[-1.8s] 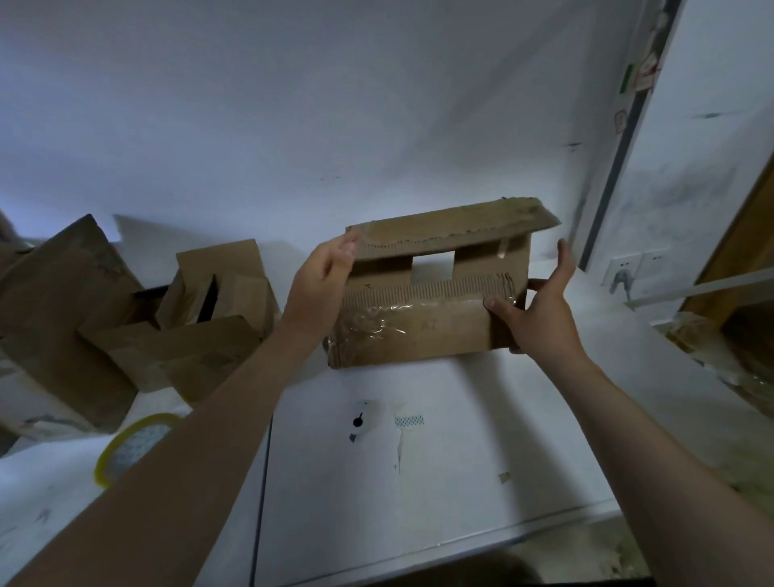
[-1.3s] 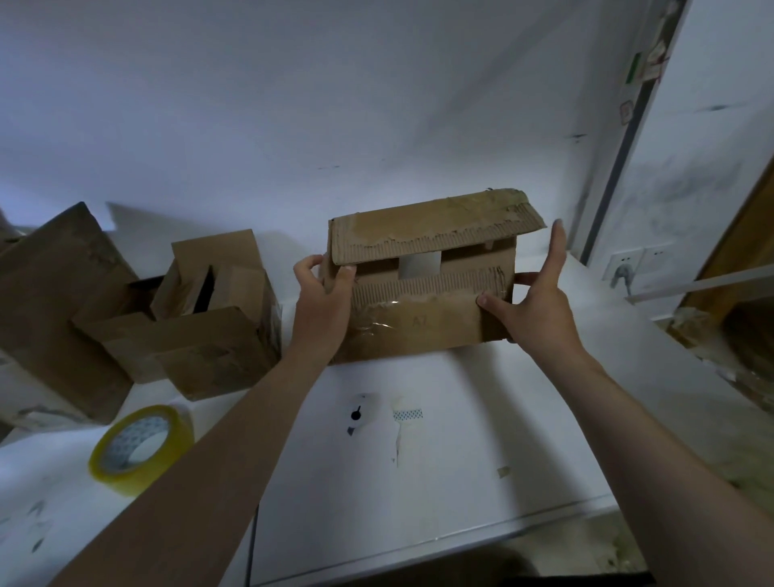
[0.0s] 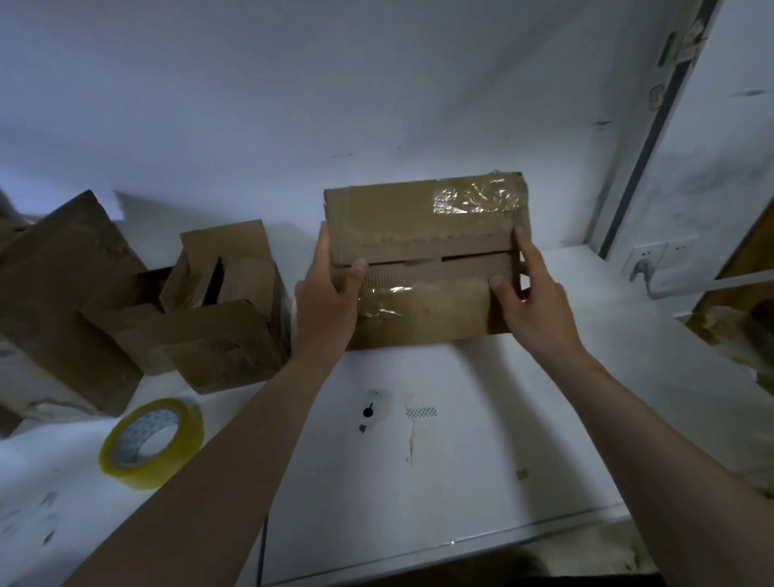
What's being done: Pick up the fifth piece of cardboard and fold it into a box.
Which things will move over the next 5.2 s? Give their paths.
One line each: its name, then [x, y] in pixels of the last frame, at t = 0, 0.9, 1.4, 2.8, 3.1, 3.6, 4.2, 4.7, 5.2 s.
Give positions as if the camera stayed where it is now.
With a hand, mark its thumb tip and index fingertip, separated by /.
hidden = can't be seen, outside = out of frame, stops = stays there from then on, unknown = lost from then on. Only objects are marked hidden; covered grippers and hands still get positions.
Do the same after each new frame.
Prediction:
brown cardboard box: [426, 261] [433, 296] [424, 289] [424, 318] [420, 321] [429, 356] [426, 357] [431, 361] [433, 363]
small white oval cutter: [370, 410] [370, 410] [370, 410] [370, 410] [370, 410] [370, 410] [370, 410] [370, 410] [407, 489]
left hand: [359, 256]/[324, 221] [382, 235]/[376, 218] [370, 226]/[314, 211] [366, 295]/[329, 279] [365, 301]/[326, 292] [366, 348]/[325, 336] [367, 343]/[338, 332] [371, 339]/[324, 324] [374, 341]/[325, 306]
right hand: [495, 277]/[521, 224] [518, 263]/[561, 223] [503, 237]/[528, 215] [487, 301]/[519, 277] [492, 309]/[519, 280] [515, 354]/[541, 310] [518, 347]/[541, 305] [448, 423]/[444, 420] [423, 480]/[416, 470]

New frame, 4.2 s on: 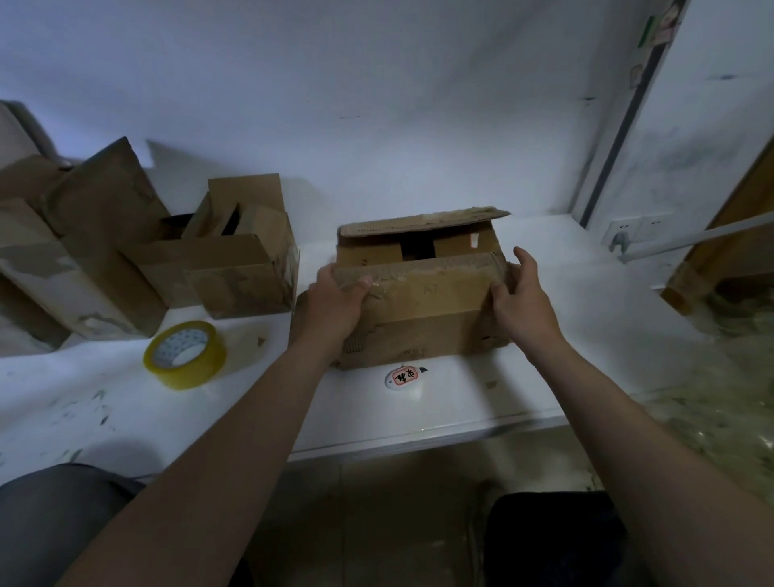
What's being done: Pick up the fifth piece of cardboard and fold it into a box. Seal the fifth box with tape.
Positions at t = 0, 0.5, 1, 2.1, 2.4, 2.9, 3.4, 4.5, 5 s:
brown cardboard box: [418, 292] [423, 299] [425, 300] [424, 299] [420, 300] [435, 294] [434, 292] [424, 305] [424, 305]
yellow packing tape roll: [185, 355] [185, 355] [185, 355] [185, 355] [185, 355] [185, 355] [236, 337] [432, 220] [413, 236]
small white oval cutter: [404, 376] [404, 376] [399, 381] [537, 317] stops
left hand: [371, 268]/[345, 265] [374, 272]/[333, 262] [376, 273]/[335, 244] [428, 265]/[424, 261] [412, 264]/[411, 257] [267, 315]/[254, 306] [252, 326]/[249, 300] [402, 205]/[397, 221] [378, 235]/[381, 240]
right hand: [493, 278]/[515, 246] [433, 333]/[430, 332] [411, 386]/[406, 379] [537, 287]/[540, 292] [438, 264]/[430, 249] [347, 275]/[342, 269] [346, 277]/[339, 263] [431, 182]/[422, 177] [424, 237]/[413, 191]

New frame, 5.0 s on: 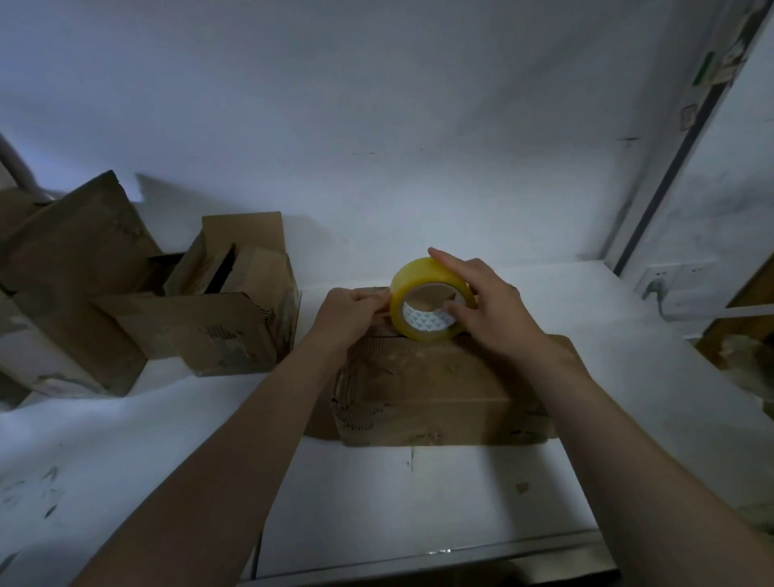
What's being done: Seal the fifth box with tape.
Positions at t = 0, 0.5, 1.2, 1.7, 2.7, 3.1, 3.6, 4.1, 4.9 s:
brown cardboard box: [440, 373] [440, 373] [440, 373] [440, 373] [440, 373] [448, 368] [423, 369] stops
yellow packing tape roll: [431, 300] [447, 304] [416, 310] [410, 311] [411, 312] [473, 310] [444, 311] [484, 314] [519, 308]
left hand: [389, 296]/[393, 301] [359, 302]/[363, 317] [310, 329]/[314, 346] [328, 346]/[329, 358] [400, 359]/[368, 310] [396, 358]/[369, 316] [384, 356]/[349, 312] [393, 359]/[348, 311] [428, 348]/[371, 301]
right hand: [444, 302]/[433, 249] [471, 299]/[465, 243] [446, 307]/[415, 267] [443, 308]/[409, 270] [439, 308]/[423, 259] [491, 310]/[500, 301] [467, 313]/[476, 292] [508, 315]/[506, 277] [544, 302]/[518, 258]

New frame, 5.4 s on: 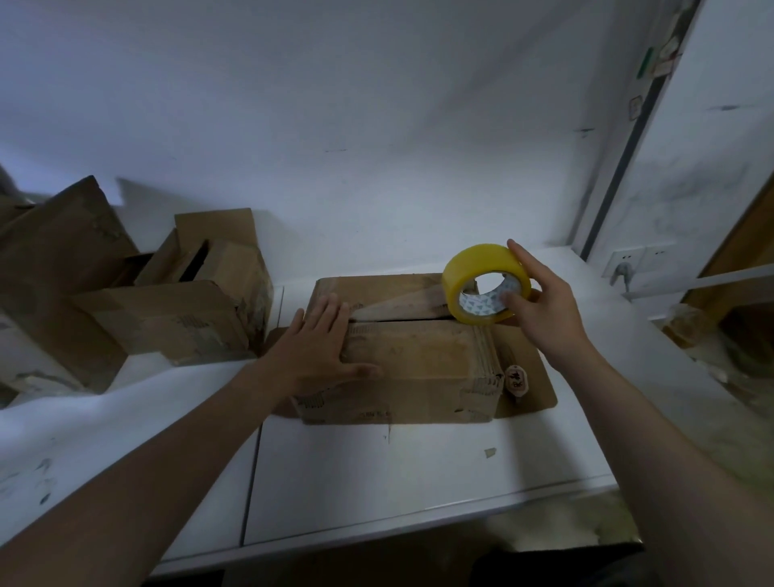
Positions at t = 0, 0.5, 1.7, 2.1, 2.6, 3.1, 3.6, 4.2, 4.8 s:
brown cardboard box: [402, 347] [399, 348] [394, 344] [407, 338] [401, 338] [395, 360] [370, 360] [370, 360] [374, 349]
yellow packing tape roll: [485, 284] [483, 285] [514, 326] [531, 324] [521, 366] [409, 446] [376, 438] stops
small white oval cutter: [516, 380] [516, 380] [516, 380] [516, 380] [516, 380] [516, 380] [348, 447] [305, 443] [267, 441]
left hand: [378, 370]/[346, 301] [370, 345]/[338, 301] [454, 347]/[410, 302] [504, 352]/[484, 302] [455, 361]/[476, 323] [356, 371]/[405, 364] [348, 431]/[348, 419] [275, 423]/[270, 408] [367, 396]/[327, 386]
right hand: [506, 292]/[511, 241] [508, 284]/[502, 236] [538, 321]/[507, 282] [556, 321]/[530, 275] [533, 359]/[525, 302] [394, 442]/[404, 375] [358, 431]/[377, 374] [329, 454]/[369, 381] [378, 357]/[383, 332]

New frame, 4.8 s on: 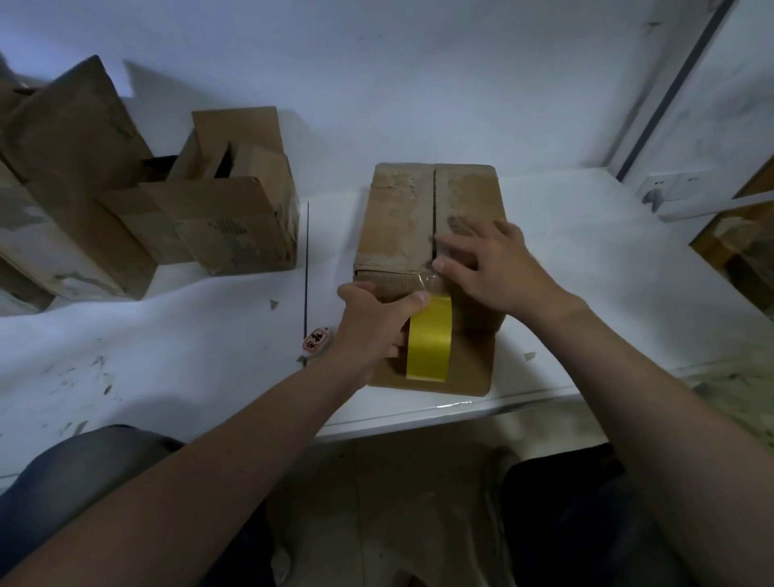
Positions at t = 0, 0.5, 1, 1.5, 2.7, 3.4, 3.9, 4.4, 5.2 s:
brown cardboard box: [429, 252] [426, 294] [426, 341] [423, 341] [416, 331] stops
yellow packing tape roll: [428, 338] [443, 407] [450, 497] [438, 512] [430, 495] stops
small white oval cutter: [317, 341] [317, 341] [317, 341] [317, 341] [317, 341] [312, 290] [428, 353] [436, 348] [446, 401]
left hand: [425, 296]/[379, 289] [439, 361]/[399, 345] [444, 429]/[420, 409] [440, 433]/[426, 421] [313, 391]/[311, 398] [329, 286]/[311, 288] [424, 357]/[422, 335] [426, 357]/[425, 335] [394, 378]/[383, 362]
right hand: [434, 260]/[434, 238] [430, 321]/[430, 283] [420, 399]/[417, 342] [410, 392]/[414, 331] [417, 403]/[413, 315] [414, 403]/[414, 319] [420, 381]/[418, 327] [437, 356]/[433, 341] [453, 410]/[447, 395]

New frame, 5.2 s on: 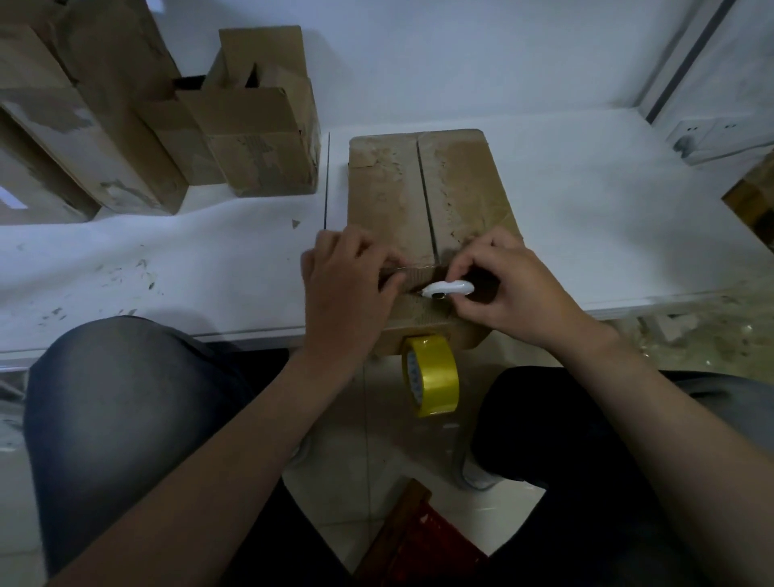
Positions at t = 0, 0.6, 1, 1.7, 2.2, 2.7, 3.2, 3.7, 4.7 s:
brown cardboard box: [427, 230] [429, 238] [429, 238] [429, 243] [424, 242] [419, 248] [428, 242] stops
yellow packing tape roll: [431, 375] [445, 391] [440, 392] [373, 385] [377, 373] [370, 375] [408, 304] [487, 268] [614, 274]
small white oval cutter: [447, 289] [449, 308] [453, 314] [458, 201] stops
left hand: [402, 272]/[394, 258] [435, 336]/[439, 337] [438, 338]/[448, 344] [405, 328]/[403, 334] [405, 317]/[403, 320] [383, 305]/[393, 312] [385, 239]/[393, 244] [383, 225]/[381, 225] [332, 251]/[330, 247]
right hand: [453, 300]/[449, 283] [444, 313]/[430, 296] [442, 322]/[431, 321] [466, 196]/[466, 196] [421, 276]/[433, 236] [419, 286]/[430, 224] [385, 318]/[430, 243] [473, 294]/[486, 220] [595, 303]/[569, 265]

